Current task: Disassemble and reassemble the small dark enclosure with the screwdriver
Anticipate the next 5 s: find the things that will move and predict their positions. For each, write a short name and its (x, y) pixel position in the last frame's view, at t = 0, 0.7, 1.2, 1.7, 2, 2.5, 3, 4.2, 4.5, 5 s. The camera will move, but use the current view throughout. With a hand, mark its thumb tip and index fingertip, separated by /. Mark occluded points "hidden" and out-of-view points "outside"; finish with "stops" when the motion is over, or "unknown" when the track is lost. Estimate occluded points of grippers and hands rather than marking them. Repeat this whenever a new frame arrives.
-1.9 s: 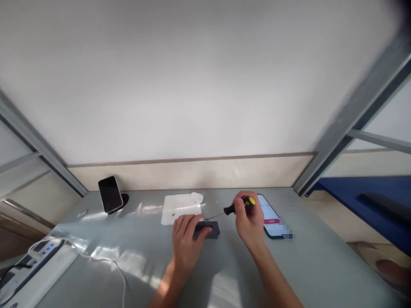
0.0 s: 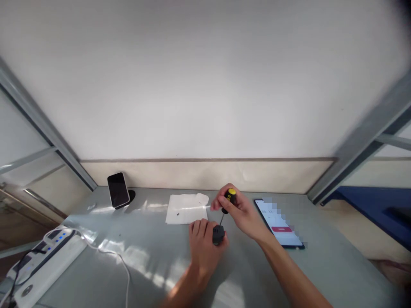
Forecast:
black and yellow screwdriver: (226, 206) (225, 206) (222, 209) (223, 209) (225, 205) (225, 203) (226, 205) (244, 216) (244, 217) (247, 211)
small dark enclosure: (213, 232) (213, 232) (213, 231) (213, 232) (213, 233) (213, 231) (213, 230) (209, 243) (208, 248) (214, 232)
left hand: (218, 229)/(217, 228) (219, 230)/(220, 226) (220, 230)/(220, 227) (219, 229)/(217, 226) (219, 230)/(218, 228) (219, 229)/(218, 229) (220, 229)/(219, 228) (212, 231)/(214, 227) (207, 263)/(215, 233) (212, 230)/(214, 226)
right hand: (219, 194)/(221, 199) (230, 190)/(220, 190) (222, 194)/(216, 195) (223, 192)/(218, 194) (230, 186)/(220, 187) (222, 183)/(221, 186) (222, 187)/(225, 192) (248, 194)/(250, 202) (248, 194)/(250, 202) (247, 197)/(255, 196)

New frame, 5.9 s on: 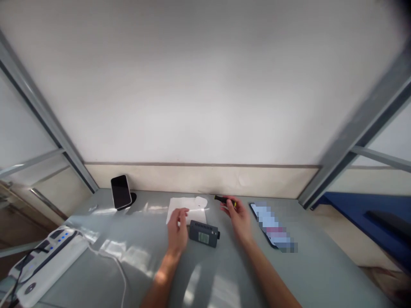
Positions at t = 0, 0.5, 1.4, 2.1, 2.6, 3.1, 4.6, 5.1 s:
black and yellow screwdriver: (218, 198) (199, 217) (205, 212) stops
left hand: (182, 211)/(188, 212) (170, 216)/(173, 210) (181, 214)/(182, 209) (180, 212)/(183, 211) (179, 213)/(183, 212) (181, 214)/(183, 213) (181, 215)/(182, 216) (181, 216)/(183, 217)
right hand: (228, 200)/(226, 198) (207, 215)/(202, 212) (216, 207)/(210, 208) (215, 207)/(210, 209) (215, 208)/(209, 209) (215, 208)/(209, 209) (213, 208)/(209, 210) (211, 209)/(209, 209)

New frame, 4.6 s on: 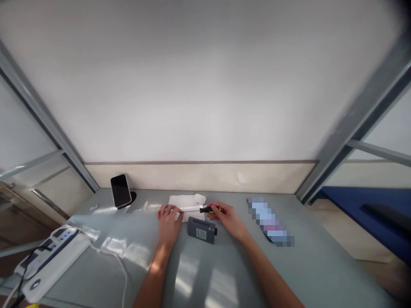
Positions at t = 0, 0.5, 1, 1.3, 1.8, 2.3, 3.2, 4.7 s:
black and yellow screwdriver: (203, 210) (202, 212) (206, 207) (207, 209) (215, 211) (232, 209) (226, 213) (218, 209)
left hand: (181, 213)/(182, 214) (181, 214)/(183, 215) (184, 212)/(185, 214) (186, 213)/(189, 216) (196, 218)/(201, 219) (211, 229)/(207, 213) (210, 231)/(212, 219) (214, 229)/(214, 223)
right hand: (211, 205)/(207, 207) (209, 206)/(208, 206) (211, 204)/(214, 201) (212, 212)/(214, 194) (217, 211)/(222, 196) (234, 201)/(243, 186) (226, 204)/(230, 188) (226, 193)/(215, 195)

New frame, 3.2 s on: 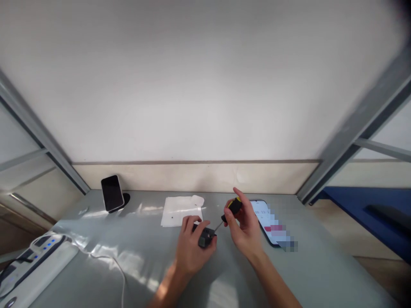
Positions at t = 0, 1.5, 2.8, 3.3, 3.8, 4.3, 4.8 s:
black and yellow screwdriver: (226, 216) (218, 214) (218, 211) (199, 209) (192, 212) (193, 213) (201, 204)
small dark enclosure: (202, 235) (203, 235) (202, 234) (196, 232) stops
left hand: (208, 234)/(210, 222) (212, 233)/(213, 227) (212, 232)/(212, 227) (193, 223)/(197, 217) (152, 216)/(154, 209) (153, 216)/(155, 209) (177, 211)/(176, 205)
right hand: (226, 207)/(230, 189) (227, 196)/(214, 197) (217, 197)/(214, 194) (203, 205)/(206, 204) (197, 210)/(201, 208) (197, 211)/(201, 208) (211, 199)/(209, 201)

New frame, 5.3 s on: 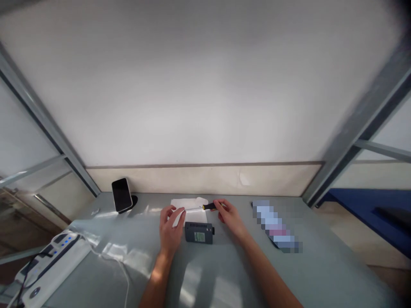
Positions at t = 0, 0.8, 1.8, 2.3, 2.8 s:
left hand: (183, 212)/(184, 209) (183, 212)/(182, 212) (187, 216)/(188, 213) (181, 210)/(193, 206) (196, 217)/(205, 219)
right hand: (214, 200)/(213, 204) (216, 198)/(216, 200) (215, 201)/(220, 194) stops

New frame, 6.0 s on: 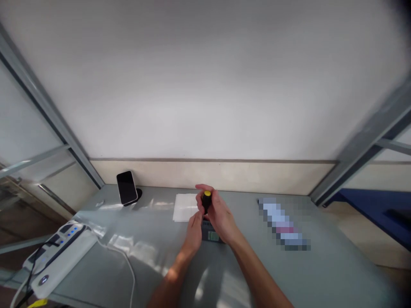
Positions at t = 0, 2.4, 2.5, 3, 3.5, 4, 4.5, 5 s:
black and yellow screwdriver: (206, 204) (212, 207) (210, 205) (214, 202) (239, 205) (241, 212) (242, 211) (247, 215)
small dark enclosure: hidden (213, 234) (214, 233) (214, 232) (214, 234) (217, 235) (221, 238) (227, 241)
right hand: (211, 191)/(197, 193) (206, 200)/(207, 201) (212, 196)/(201, 196) (212, 193)/(211, 195) (244, 195)/(245, 197) (246, 202)/(246, 204) (249, 202)/(249, 205) (255, 202)/(255, 207)

